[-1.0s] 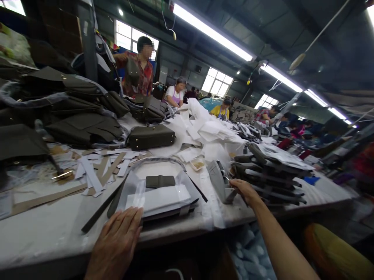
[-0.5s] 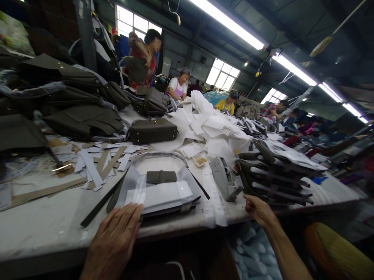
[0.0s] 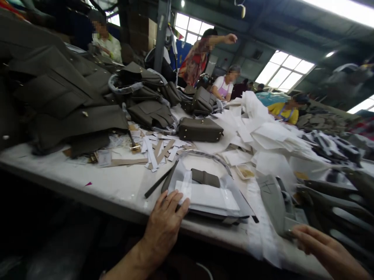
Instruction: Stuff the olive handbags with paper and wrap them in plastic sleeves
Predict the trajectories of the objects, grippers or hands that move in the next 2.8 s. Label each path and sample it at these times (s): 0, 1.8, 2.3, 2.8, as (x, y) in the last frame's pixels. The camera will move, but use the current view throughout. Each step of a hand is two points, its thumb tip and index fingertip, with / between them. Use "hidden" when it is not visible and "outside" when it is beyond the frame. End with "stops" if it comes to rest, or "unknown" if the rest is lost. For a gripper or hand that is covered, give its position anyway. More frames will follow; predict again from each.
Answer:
left hand: (178, 210)/(189, 201) (180, 203)/(180, 201) (176, 205)/(178, 202) (154, 185)/(157, 184)
right hand: (280, 227)/(284, 237) (183, 201)/(188, 172) (183, 212)/(186, 172) (181, 193)/(183, 168)

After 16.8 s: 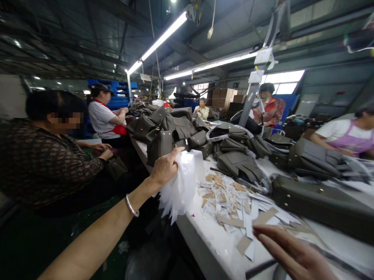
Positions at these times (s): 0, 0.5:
bunch of translucent white plastic sheets: (181, 184) (199, 199)
left hand: (174, 162)/(183, 149) (192, 164)/(203, 152)

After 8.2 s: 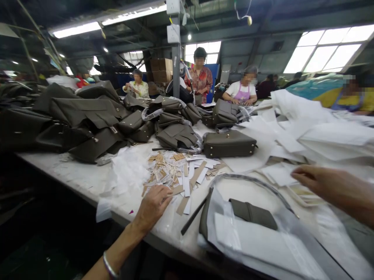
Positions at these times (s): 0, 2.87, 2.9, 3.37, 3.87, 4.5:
small white paper strip: hidden hidden hidden hidden (181, 183) (188, 186)
left hand: (168, 196)/(171, 194) (181, 195)/(179, 191) (181, 195)/(179, 191) (181, 195)/(178, 190) (176, 186)/(175, 187) (185, 189)/(181, 188)

